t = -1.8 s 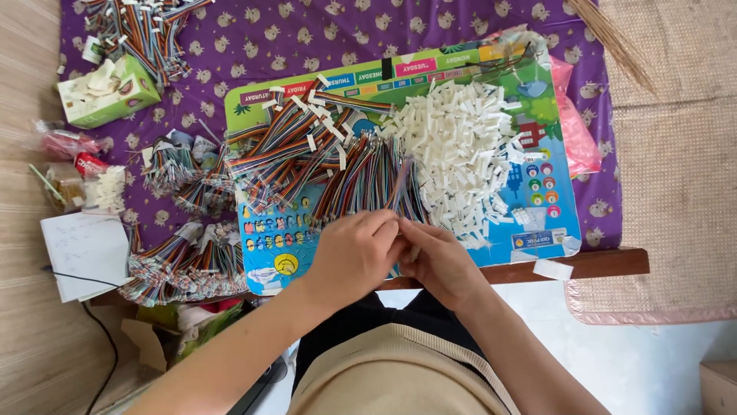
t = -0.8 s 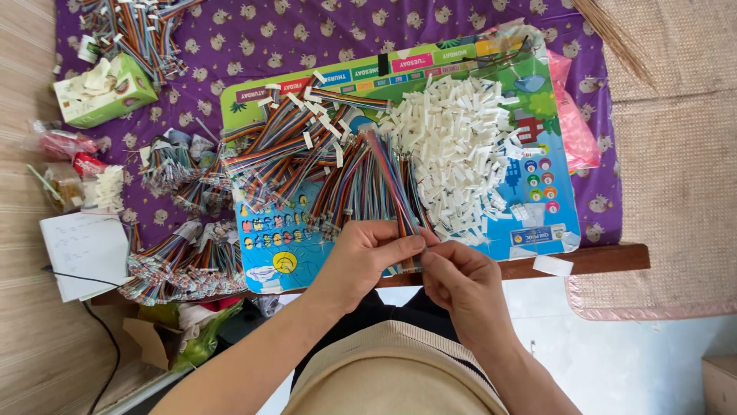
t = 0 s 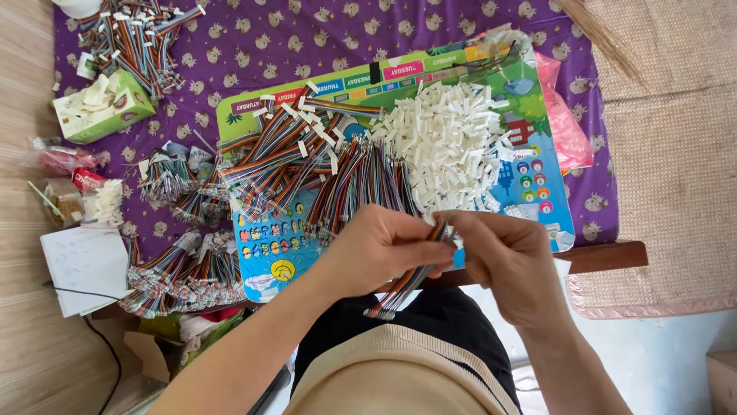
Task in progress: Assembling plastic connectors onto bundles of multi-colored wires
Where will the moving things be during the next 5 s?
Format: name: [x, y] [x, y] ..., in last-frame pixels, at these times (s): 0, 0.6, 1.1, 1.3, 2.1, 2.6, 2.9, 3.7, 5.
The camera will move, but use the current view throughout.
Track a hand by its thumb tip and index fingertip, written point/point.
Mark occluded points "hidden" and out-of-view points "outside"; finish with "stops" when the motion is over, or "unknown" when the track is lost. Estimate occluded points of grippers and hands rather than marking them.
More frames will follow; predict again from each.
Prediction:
multi-colored ribbon wire strip: [412, 276] [396, 284] [393, 283] [391, 284] [395, 293] [394, 298] [384, 291] [372, 283] [359, 292]
small white plastic connector: hidden hidden hidden hidden hidden hidden hidden [444, 250] [430, 277]
left hand: [448, 247]/[448, 253] [437, 262]/[439, 268] [435, 261]/[436, 268] [433, 266]/[435, 266] [434, 278]/[432, 281] [437, 275]/[438, 277] [439, 259]/[446, 260] [419, 269]/[424, 268] [414, 292]/[418, 292]
right hand: [449, 224]/[436, 230] [455, 221]/[437, 248] [455, 230]/[434, 241] [453, 228]/[430, 252] [451, 226]/[454, 282] [441, 228]/[427, 239] [443, 222]/[425, 239] [439, 259]/[437, 231] [439, 281]/[429, 264]

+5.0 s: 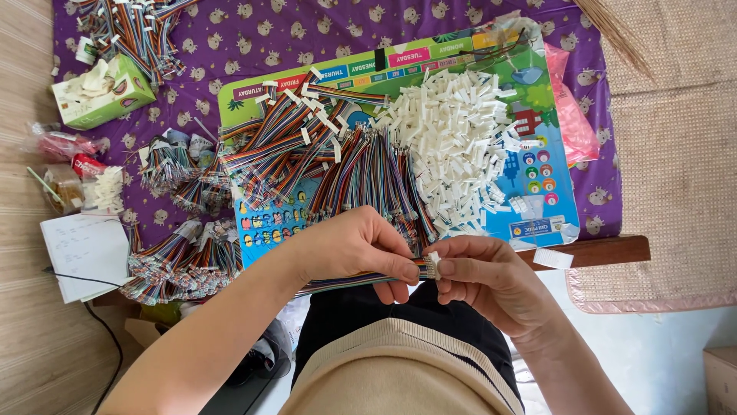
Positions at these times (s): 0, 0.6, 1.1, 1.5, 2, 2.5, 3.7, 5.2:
multi-colored ribbon wire strip: [363, 279] [363, 272] [364, 270] [367, 269] [359, 278] [361, 268] [357, 254] hidden
small white plastic connector: [434, 265] [431, 262] [428, 253] [427, 261] [428, 265] [426, 261] [425, 251] hidden
left hand: [419, 280]/[423, 280] [413, 273]/[417, 274] [413, 266]/[414, 274] [415, 269]/[404, 285] [405, 264]/[397, 286] [413, 253]/[403, 277] [410, 257]/[397, 271] [343, 208]/[326, 208]
right hand: [444, 269]/[433, 253] [437, 270]/[430, 254] [430, 263]/[427, 253] [426, 267]/[425, 258] [429, 271]/[426, 261] [428, 265]/[428, 259] [422, 254]/[420, 248] [447, 174]/[458, 165]

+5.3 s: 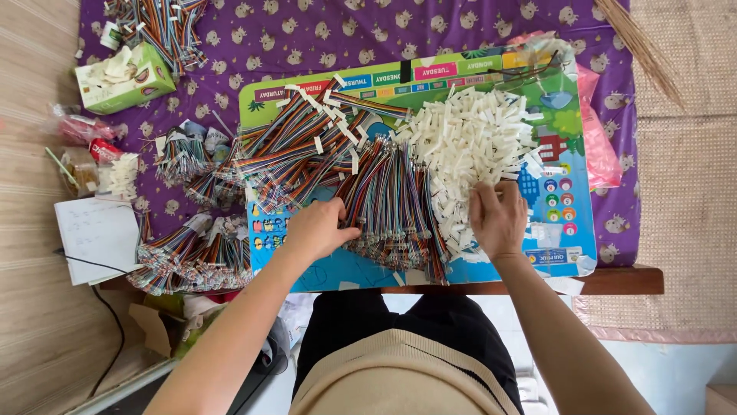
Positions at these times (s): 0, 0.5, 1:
handful of white plastic connectors: [491, 194] [506, 201] [448, 239]
left hand: [359, 231]/[342, 221] [348, 233]/[337, 233] [376, 240]/[354, 228]
right hand: [472, 191]/[478, 188] [523, 165]/[503, 176] [444, 205]/[427, 204]

